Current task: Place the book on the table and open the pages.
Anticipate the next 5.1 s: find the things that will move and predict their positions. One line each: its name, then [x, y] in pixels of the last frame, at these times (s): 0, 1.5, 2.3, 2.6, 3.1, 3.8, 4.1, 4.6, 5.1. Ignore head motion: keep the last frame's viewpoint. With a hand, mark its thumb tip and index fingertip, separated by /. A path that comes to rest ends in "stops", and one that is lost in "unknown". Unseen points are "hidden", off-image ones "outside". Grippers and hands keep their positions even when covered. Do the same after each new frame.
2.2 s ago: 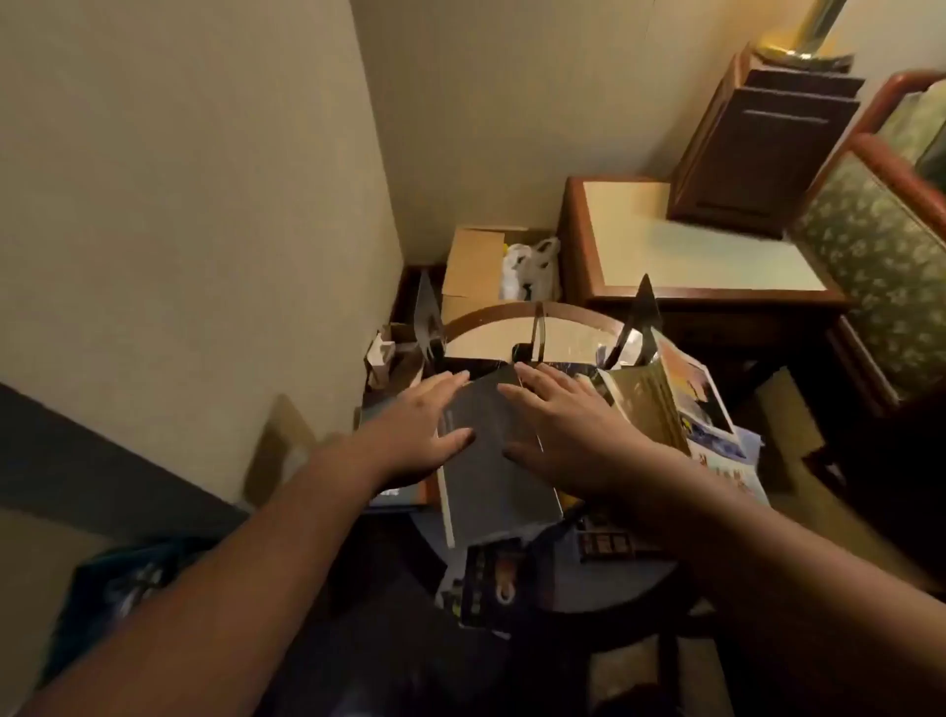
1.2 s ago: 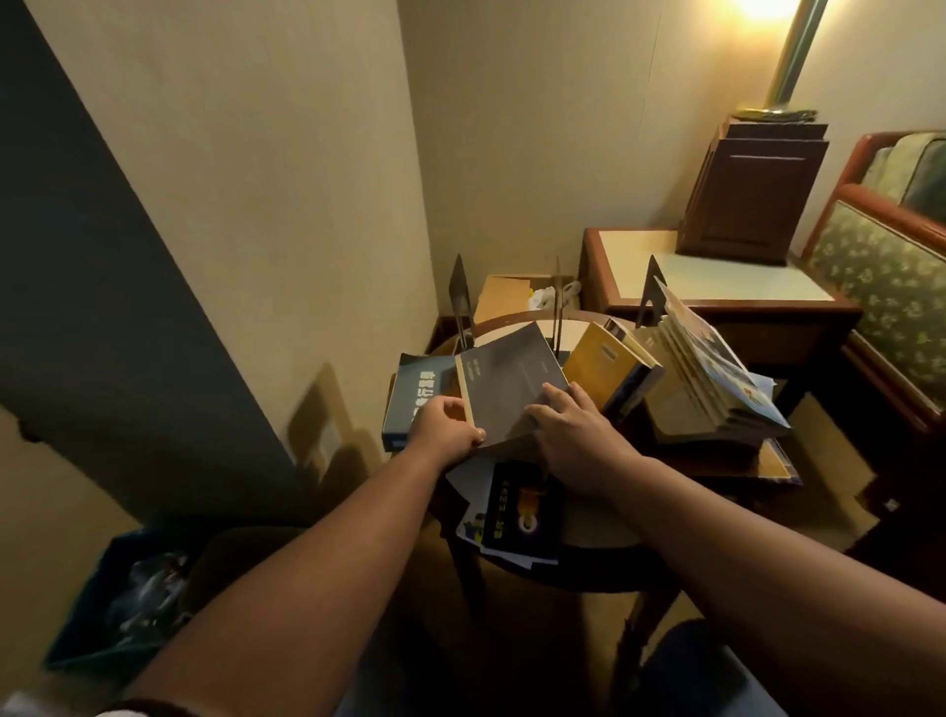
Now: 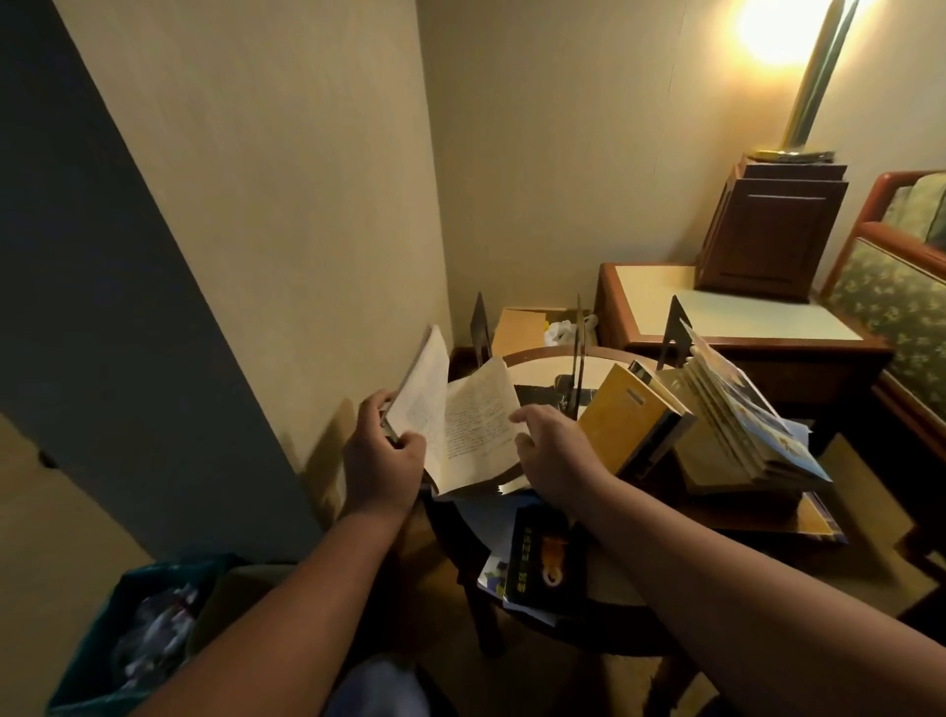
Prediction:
dark gray paperback book: [451, 421] [454, 429] [493, 434] [490, 432] [495, 414] [496, 434] [490, 434] [495, 435] [499, 432]
left hand: [412, 430]/[393, 395] [404, 429]/[386, 393] [459, 452]/[431, 429] [460, 461]/[445, 426] [495, 460]/[511, 432] [422, 472]/[454, 435] [425, 487]/[454, 434] [459, 496]/[457, 447] [465, 489]/[466, 440]
right hand: [521, 432]/[513, 412] [468, 456]/[463, 429] [510, 479]/[518, 443] [500, 481]/[512, 434] [504, 471]/[508, 426] [501, 488]/[506, 439] [498, 493]/[497, 434] [498, 491]/[504, 436] [510, 490]/[509, 437]

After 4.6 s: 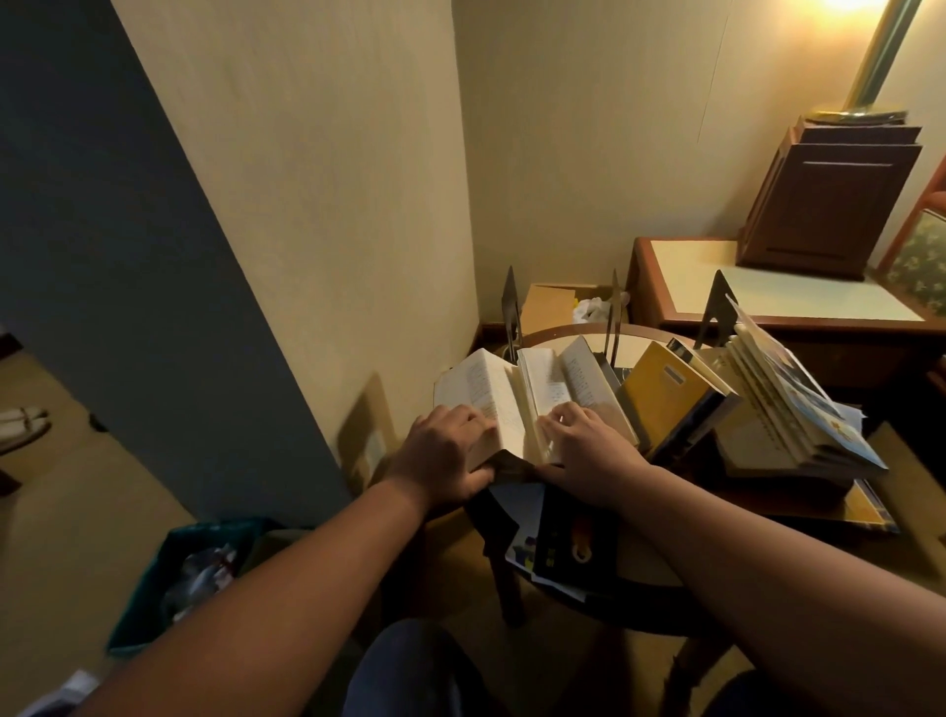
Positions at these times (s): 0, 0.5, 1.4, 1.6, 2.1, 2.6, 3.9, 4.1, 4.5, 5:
left hand: [490, 471]/[489, 422] [496, 464]/[499, 416] [429, 460]/[452, 444] [428, 477]/[471, 429] [491, 443]/[479, 416] [490, 395]/[474, 351] [475, 386]/[466, 358] [467, 376]/[454, 344] [496, 405]/[489, 371] [502, 383]/[494, 344]
right hand: [530, 468]/[536, 413] [542, 467]/[542, 414] [522, 471]/[537, 416] [525, 446]/[534, 424] [515, 427]/[526, 401] [513, 434]/[527, 393] [512, 431]/[530, 390] [515, 429]/[532, 389] stops

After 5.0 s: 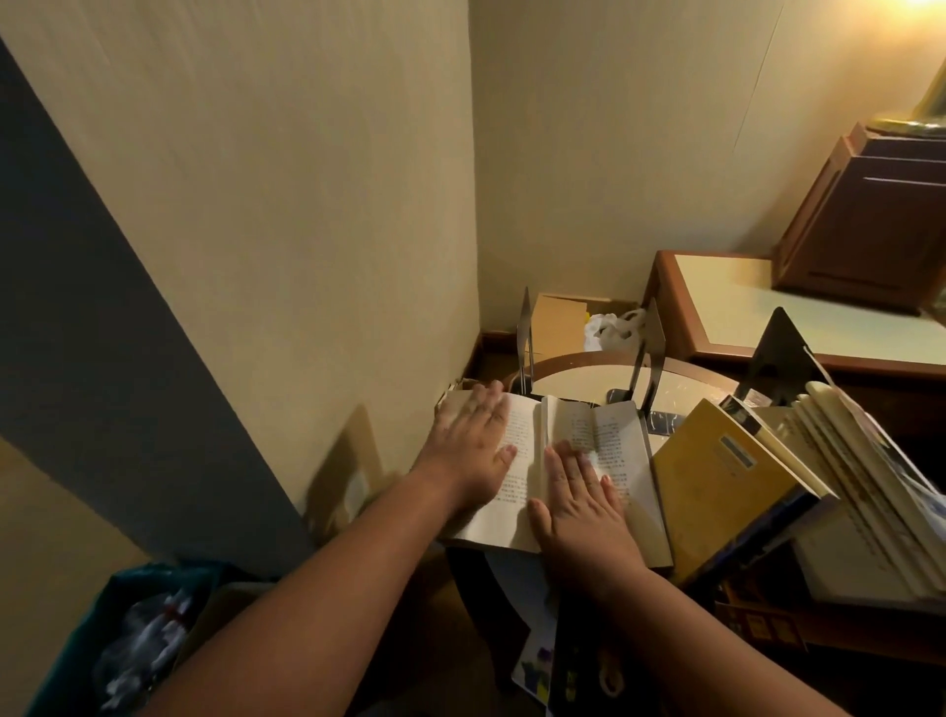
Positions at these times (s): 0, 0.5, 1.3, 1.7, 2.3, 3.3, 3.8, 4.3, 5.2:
left hand: [512, 440]/[504, 388] [471, 456]/[451, 411] [501, 464]/[510, 405] [543, 458]/[556, 441] [434, 489]/[456, 476] [477, 500]/[479, 453] [473, 505]/[479, 458] [485, 486]/[483, 437] [501, 496]/[481, 438]
right hand: [531, 494]/[552, 444] [525, 496]/[551, 439] [555, 468]/[565, 404] [552, 462]/[573, 416] [537, 512]/[533, 466] [501, 536]/[532, 479] [515, 491]/[514, 442] [501, 511]/[518, 443] [506, 505]/[523, 440]

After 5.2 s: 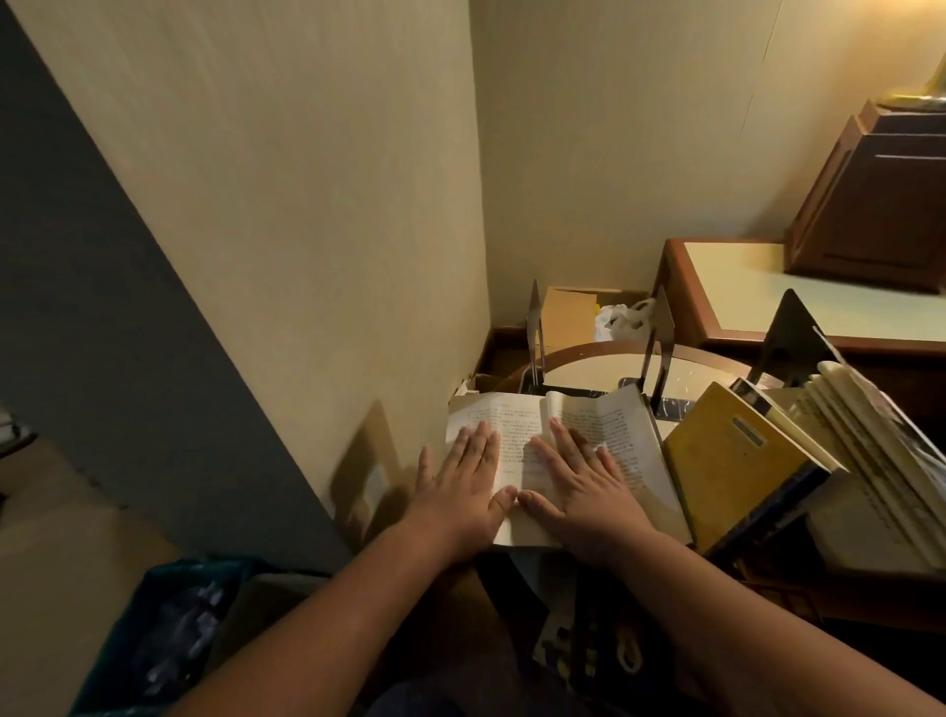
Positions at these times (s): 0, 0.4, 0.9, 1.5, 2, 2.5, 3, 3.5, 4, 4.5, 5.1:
dark gray paperback book: [548, 469] [546, 467] [553, 467] [545, 471] [548, 470] [550, 467] [569, 458] [525, 473] [512, 472] [536, 476] [536, 479]
left hand: [513, 481]/[493, 426] [518, 472]/[511, 418] [510, 415]/[494, 381] [506, 476]/[488, 428] [506, 475]/[486, 426] [505, 474]/[483, 425] [537, 437]/[514, 381] [504, 419]/[520, 394] [466, 474]/[483, 448] [518, 496]/[520, 455] [528, 433]/[522, 395]
right hand: [519, 490]/[534, 428] [521, 485]/[532, 427] [529, 481]/[537, 426] [531, 486]/[534, 430] [593, 456]/[617, 403] [615, 448]/[640, 393] [595, 409]/[600, 373] [520, 421]/[524, 423] [512, 501]/[510, 445] [548, 457]/[543, 425] [538, 475]/[555, 423]

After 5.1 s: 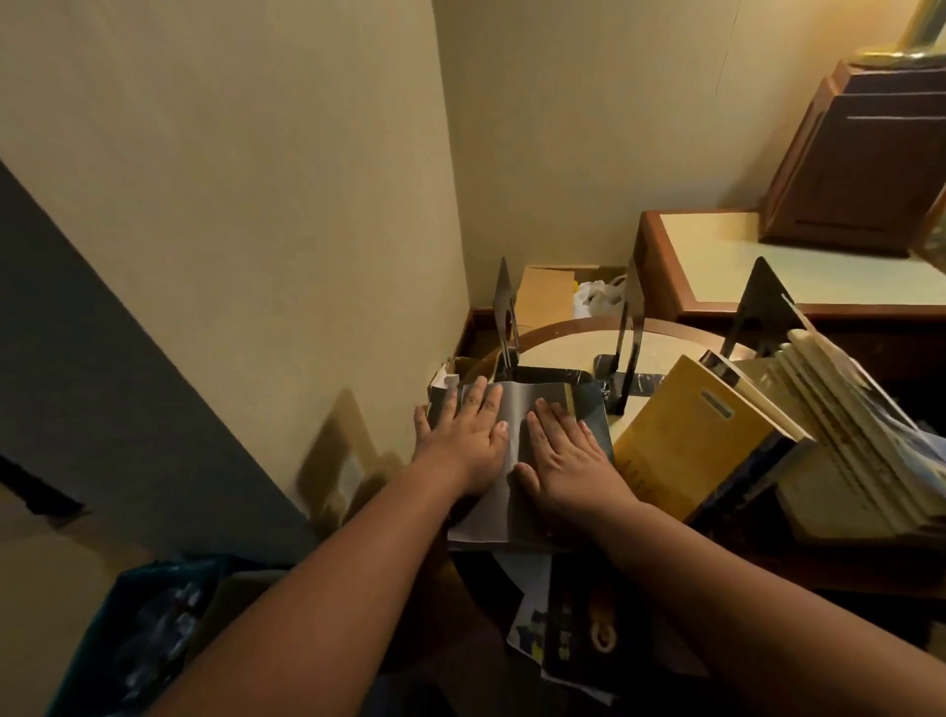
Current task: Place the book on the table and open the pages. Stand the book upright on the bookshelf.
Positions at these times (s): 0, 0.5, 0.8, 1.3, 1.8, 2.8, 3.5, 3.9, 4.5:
dark gray paperback book: [511, 463] [513, 462] [520, 458] [502, 443] [489, 435] [451, 403] [411, 398] [515, 280] [572, 249]
left hand: [502, 417]/[496, 379] [504, 385]/[491, 360] [511, 466]/[512, 418] [523, 448]/[496, 428] [535, 476]/[496, 403] [493, 430]/[528, 367] [394, 379]/[414, 299] [468, 260]/[508, 147] [552, 239]/[562, 157]
right hand: [513, 459]/[529, 405] [515, 456]/[532, 405] [530, 450]/[548, 400] [534, 459]/[559, 412] [533, 487]/[554, 418] [539, 462]/[559, 421] [539, 489]/[562, 427] [539, 512]/[555, 429] [517, 460]/[530, 400]

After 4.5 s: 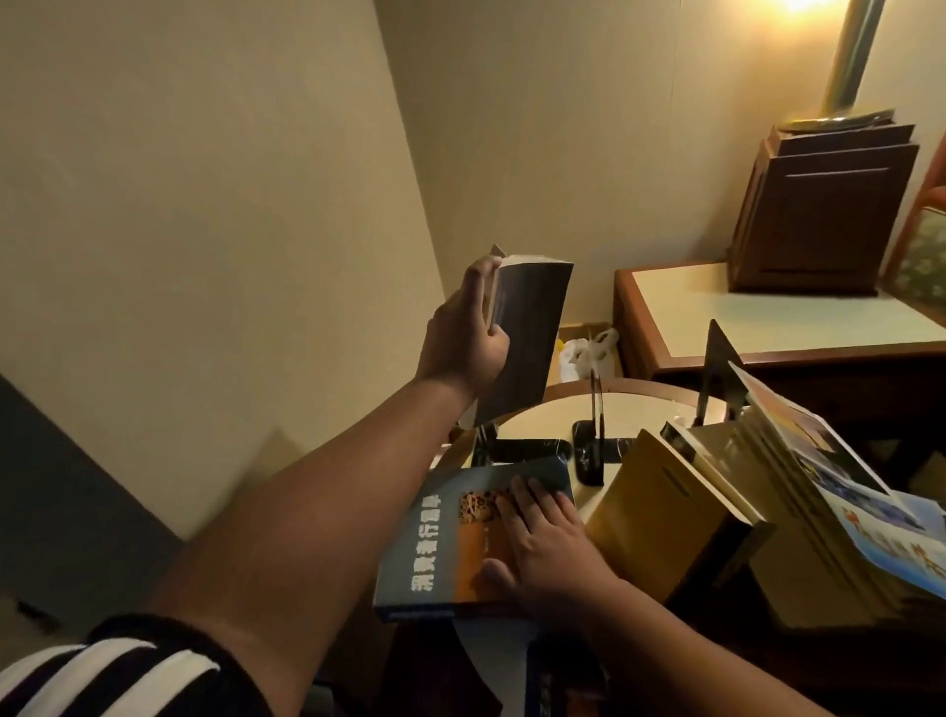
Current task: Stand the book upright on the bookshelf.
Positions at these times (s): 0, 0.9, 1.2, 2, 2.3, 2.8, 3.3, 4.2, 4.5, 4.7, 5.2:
dark gray paperback book: [517, 337] [508, 375] [495, 368] [486, 388] [479, 387] [489, 389] [505, 387] [507, 397] stops
stack of booklets with colorful top cover: [843, 495] [843, 495] [843, 495] [843, 495] [843, 495] [843, 495] [843, 495] [843, 495] [818, 498] [812, 497] [798, 495]
left hand: [498, 328]/[494, 258] [488, 359]/[474, 318] [477, 356]/[449, 333] [488, 414]/[467, 343] [478, 421]/[466, 341] [484, 417]/[481, 346] [492, 419]/[483, 348] [553, 544]/[541, 494] [558, 548]/[546, 496] stops
right hand: [483, 555]/[501, 483] [479, 549]/[500, 479] [479, 555]/[502, 484] [483, 388]/[501, 373] [482, 390]/[492, 372] [493, 393]/[505, 375] [503, 392]/[513, 388] [796, 368]/[768, 348] [810, 488]/[844, 446] [801, 490]/[828, 443] [797, 502]/[824, 428]

